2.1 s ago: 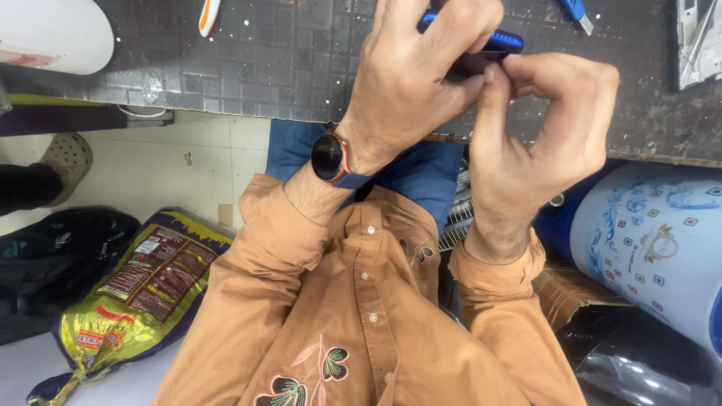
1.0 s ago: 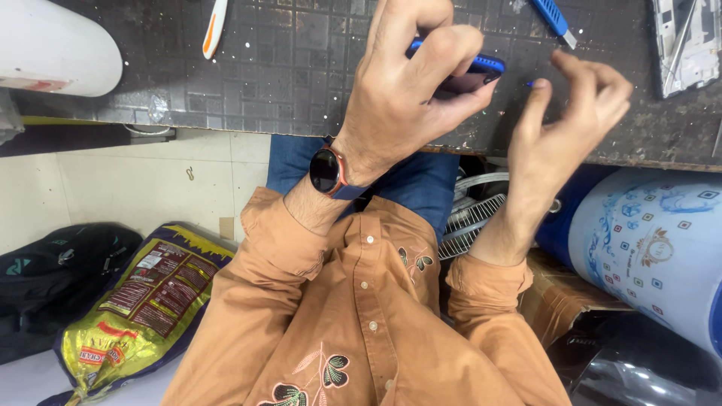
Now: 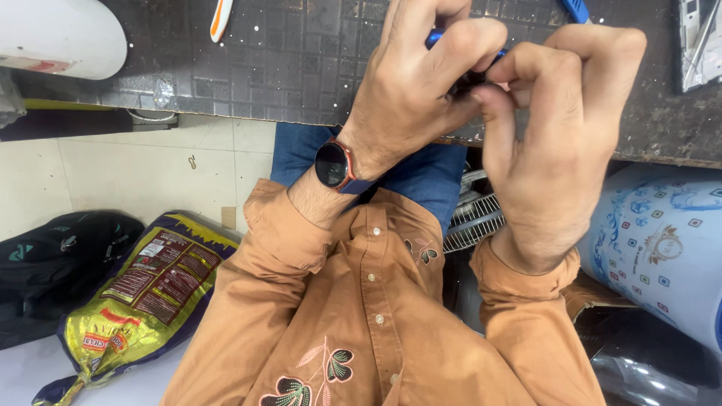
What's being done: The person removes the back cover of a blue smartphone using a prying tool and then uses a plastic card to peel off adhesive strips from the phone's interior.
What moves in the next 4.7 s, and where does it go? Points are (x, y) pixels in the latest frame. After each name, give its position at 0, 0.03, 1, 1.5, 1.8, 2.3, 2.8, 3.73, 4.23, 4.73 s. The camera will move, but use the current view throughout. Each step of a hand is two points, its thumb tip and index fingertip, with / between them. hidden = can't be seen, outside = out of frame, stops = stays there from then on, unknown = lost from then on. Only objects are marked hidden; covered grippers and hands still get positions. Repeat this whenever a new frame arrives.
blue smartphone: (465, 59) (465, 59) (484, 60) (487, 60) (488, 56) (493, 55) (493, 56) (471, 55) (458, 37) (462, 41)
medium dark blue back cover shard: hidden hidden hidden (514, 92) (519, 87) (521, 81) (527, 78) (487, 95) (480, 77) (499, 80)
left hand: (499, 80)/(490, 41) (499, 86)/(489, 42) (461, 93)/(487, 37) (469, 83)/(481, 44) (474, 79)/(480, 43) (474, 78)/(480, 45) (476, 81)/(479, 43) (496, 77)/(479, 25) (489, 52)/(464, 1) (496, 58)/(469, 15)
right hand: (498, 99)/(515, 80) (501, 100)/(516, 82) (494, 94)/(528, 82) (503, 92)/(548, 73) (514, 88)/(550, 73) (524, 81)/(555, 67) (516, 78)/(549, 64) (503, 82)/(509, 107) (479, 68)/(508, 51) (496, 68)/(509, 55)

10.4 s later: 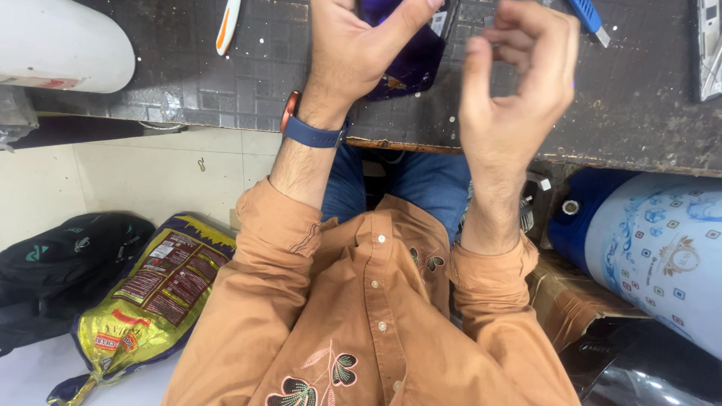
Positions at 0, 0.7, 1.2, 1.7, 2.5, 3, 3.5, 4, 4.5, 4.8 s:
blue smartphone: (412, 47) (433, 35) (450, 34) (449, 36) (432, 30) (417, 39) (416, 43) (409, 35) outside outside
large blue back cover shard: hidden hidden hidden hidden (435, 63) (556, 46) (541, 33) (547, 35) stops
left hand: (430, 1)/outside (372, 8)/outside (391, 31)/outside (387, 29)/outside (381, 6)/outside outside outside outside/(418, 9) outside outside
right hand: (479, 34)/(502, 8) (405, 44)/(451, 28) (420, 27)/(459, 41) (414, 38)/(459, 42) (450, 47)/(474, 50) (593, 15)/(611, 22) (571, 6)/outside (374, 32)/(404, 1) (388, 20)/(413, 3) (372, 22)/(394, 20)

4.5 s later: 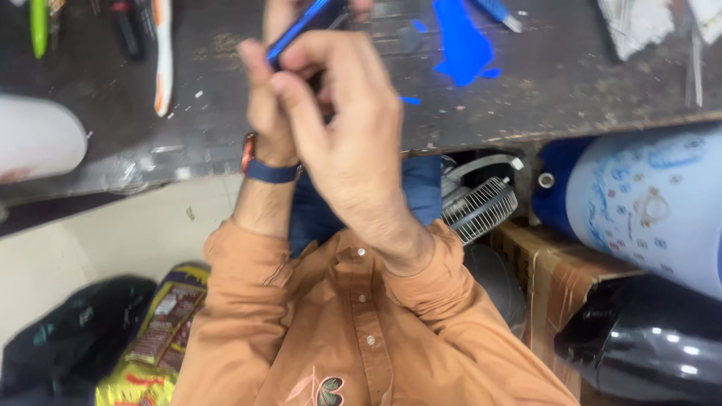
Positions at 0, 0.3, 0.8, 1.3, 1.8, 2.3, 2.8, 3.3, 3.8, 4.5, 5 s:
blue smartphone: (310, 39) (289, 36) (307, 52) (305, 53) (316, 77) (313, 72) (315, 62) (328, 58) (324, 81) (323, 87) (341, 87)
left hand: (237, 58)/(317, 19) (211, 76)/(302, 2) (241, 77)/(327, 1) (248, 75)/(324, 11) (234, 56)/(335, 42) (248, 58)/(339, 42) (262, 65)/(337, 38) (280, 71)/(334, 24) (248, 38)/(331, 31) (230, 17)/(329, 28) (278, 20)/(365, 28)
right hand: (281, 78)/(299, 59) (267, 83)/(284, 78) (282, 90)/(297, 78) (288, 81)/(296, 86) (404, 42)/(408, 30) (288, 96)/(299, 69) (297, 90)/(304, 90) (299, 96)/(307, 98) (381, 88)/(395, 85) (388, 109)/(393, 90) (373, 119)/(363, 109)

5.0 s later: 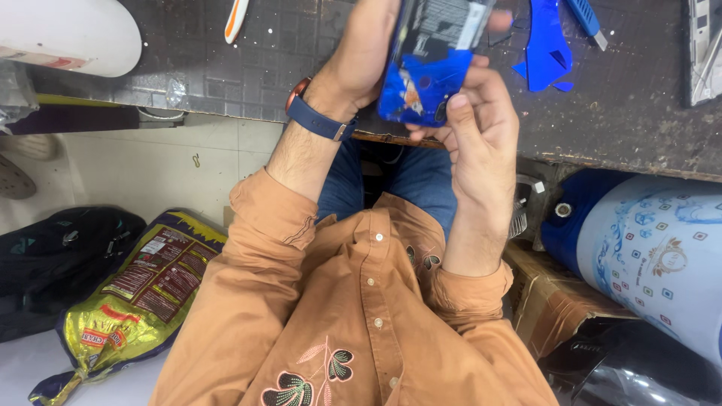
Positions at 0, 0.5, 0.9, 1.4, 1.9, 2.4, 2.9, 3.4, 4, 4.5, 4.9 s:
blue smartphone: (434, 51) (448, 78) (487, 20) (425, 59) (428, 121) (406, 131) (381, 146) (380, 112) (413, 76) (420, 68) (425, 66)
black and yellow ESD plastic card: hidden hidden hidden (297, 31) (297, 31) (297, 31) hidden hidden (602, 41) (585, 44) (578, 31)
blue back cover shard with round hole: hidden hidden hidden hidden (390, 118) (380, 121) (371, 135) (376, 104) (412, 65) (421, 57) (427, 56)
left hand: outside outside/(494, 22) (458, 79)/(468, 29) (449, 68)/(460, 40) (455, 144)/(454, 88) (374, 133)/(439, 107) (290, 135)/(427, 112) (303, 94)/(412, 73) (339, 32)/(443, 30) (353, 21)/(443, 17) (360, 23)/(448, 25)
right hand: (459, 92)/(447, 80) (529, 28)/(517, 9) (566, 31)/(551, 23) (422, 102)/(420, 63) (574, 28)/outside (495, 49)/(504, 1) unknown

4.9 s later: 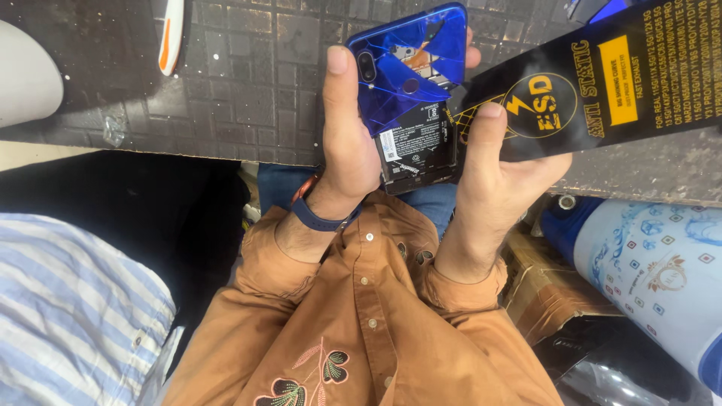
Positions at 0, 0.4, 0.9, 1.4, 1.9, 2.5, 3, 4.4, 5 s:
blue smartphone: (408, 99) (416, 100) (418, 96) (423, 92) (422, 91) (418, 89) (423, 84) (404, 98) (408, 96)
black and yellow ESD plastic card: (598, 88) (585, 81) (587, 74) (591, 79) (596, 83) (589, 76) (597, 96) (666, 55) (650, 92)
blue back cover shard with round hole: (411, 87) (419, 91) (423, 90) (429, 94) (434, 93) (430, 92) (428, 89) (542, 53) (531, 47)
left hand: (326, 50)/(439, 44) (345, 60)/(450, 56) (352, 58)/(452, 46) (424, 105)/(454, 63) (425, 98)/(457, 59) (419, 101)/(457, 63) (408, 108)/(458, 66) (361, 67)/(430, 50) (361, 61)/(434, 49)
right hand: (492, 109)/(531, 96) (460, 113)/(498, 86) (464, 105)/(504, 88) (466, 110)/(507, 93) (468, 112)/(509, 94) (458, 114)/(499, 89) (460, 109)/(507, 94) (614, 78)/(679, 60) (677, 97)/(699, 83)

